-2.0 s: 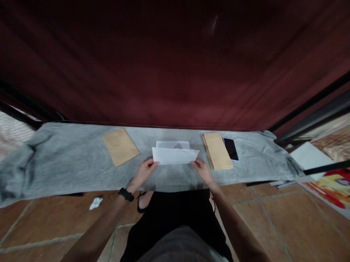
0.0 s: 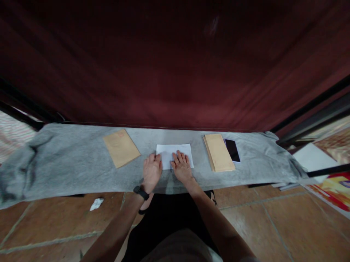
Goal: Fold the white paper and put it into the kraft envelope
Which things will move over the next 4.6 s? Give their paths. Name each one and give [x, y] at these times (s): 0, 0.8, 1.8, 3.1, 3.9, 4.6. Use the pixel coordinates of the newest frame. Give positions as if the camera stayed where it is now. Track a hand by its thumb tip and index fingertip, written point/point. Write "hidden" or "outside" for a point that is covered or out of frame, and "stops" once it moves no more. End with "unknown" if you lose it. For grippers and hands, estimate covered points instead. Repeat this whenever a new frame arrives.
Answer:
left hand: [162, 161]/[162, 156] [173, 162]/[171, 152] [175, 155]/[174, 146] [173, 170]/[175, 161] [178, 158]/[178, 150] [169, 157]/[170, 148]
right hand: [173, 163]/[174, 154] [180, 154]/[182, 147] [180, 154]/[180, 147] [181, 171]/[184, 160] [181, 171]/[186, 160] [173, 155]/[173, 149]

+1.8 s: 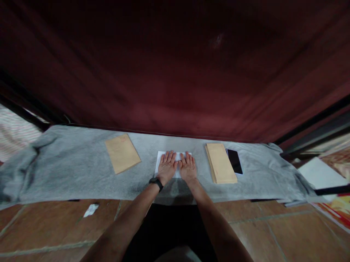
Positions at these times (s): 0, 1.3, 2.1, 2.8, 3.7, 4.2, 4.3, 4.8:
left hand: [176, 163]/[176, 154] [173, 179]/[176, 169] [179, 167]/[179, 158] [170, 165]/[171, 156] [178, 176]/[179, 165] [165, 175]/[163, 164] [165, 175]/[163, 164] [161, 169]/[160, 162]
right hand: [181, 162]/[182, 155] [181, 180]/[185, 169] [181, 180]/[187, 169] [174, 163]/[175, 157] [183, 162]/[187, 154] [182, 164]/[185, 156] [175, 173]/[177, 164] [183, 178]/[187, 168]

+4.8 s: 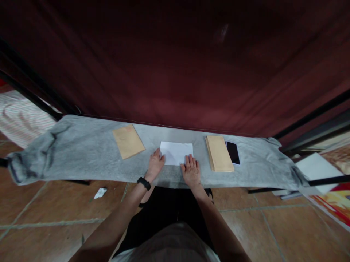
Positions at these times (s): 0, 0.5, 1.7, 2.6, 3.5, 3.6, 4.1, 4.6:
left hand: [163, 157]/[162, 151] [164, 159]/[161, 157] [169, 156]/[165, 145] [182, 165]/[183, 156] [178, 175]/[182, 165] [178, 176]/[181, 166] [178, 177]/[181, 166] [178, 171]/[176, 160]
right hand: [183, 165]/[187, 157] [184, 167]/[187, 157] [198, 166]/[201, 160] [183, 165]/[182, 156] [183, 165]/[184, 156] [182, 163]/[181, 156] [179, 161]/[179, 153] [181, 159]/[182, 152]

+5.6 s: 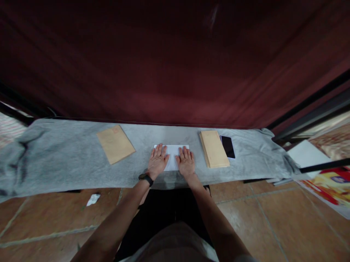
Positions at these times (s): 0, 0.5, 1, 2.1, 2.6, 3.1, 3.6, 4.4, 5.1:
left hand: [168, 156]/[166, 147] [167, 156]/[166, 147] [167, 156]/[169, 148] [174, 155]/[175, 147] [174, 166]/[176, 157] [173, 176]/[177, 166] [171, 176]/[171, 164] [164, 175]/[162, 161] [164, 174]/[162, 162]
right hand: [178, 157]/[181, 149] [171, 162]/[171, 154] [173, 160]/[172, 152] [175, 173]/[172, 166] [180, 170]/[175, 166] [180, 169]/[176, 165] [179, 171]/[183, 161] [165, 166]/[169, 156] [184, 157]/[188, 150]

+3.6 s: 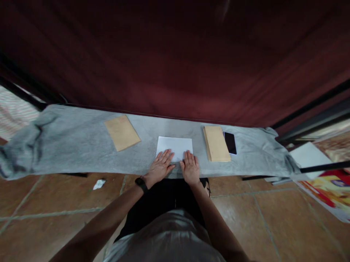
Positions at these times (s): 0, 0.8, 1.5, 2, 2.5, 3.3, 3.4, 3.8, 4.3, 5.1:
left hand: [173, 166]/[174, 155] [167, 164]/[165, 152] [167, 164]/[166, 152] [167, 164]/[166, 152] [173, 159]/[173, 150] [178, 154]/[177, 145] [177, 155]/[177, 146] [173, 160]/[173, 150] [170, 163]/[167, 151] [168, 160]/[163, 150]
right hand: [181, 162]/[185, 153] [168, 156]/[172, 147] [187, 149]/[191, 143] [175, 150]/[178, 142] [183, 148]/[186, 141] [183, 149]/[186, 141] [183, 149]/[186, 141] [183, 149]/[186, 141] [183, 149]/[186, 141] [187, 159]/[189, 150]

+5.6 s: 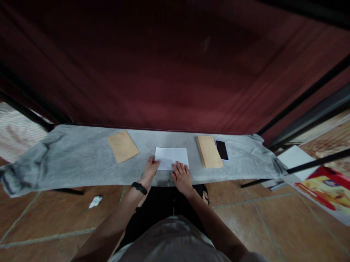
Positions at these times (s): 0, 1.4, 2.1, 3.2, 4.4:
right hand: [173, 174]/[173, 165] [184, 157]/[183, 156] [180, 166]/[180, 170] [176, 165]/[174, 158] [184, 163]/[186, 155]

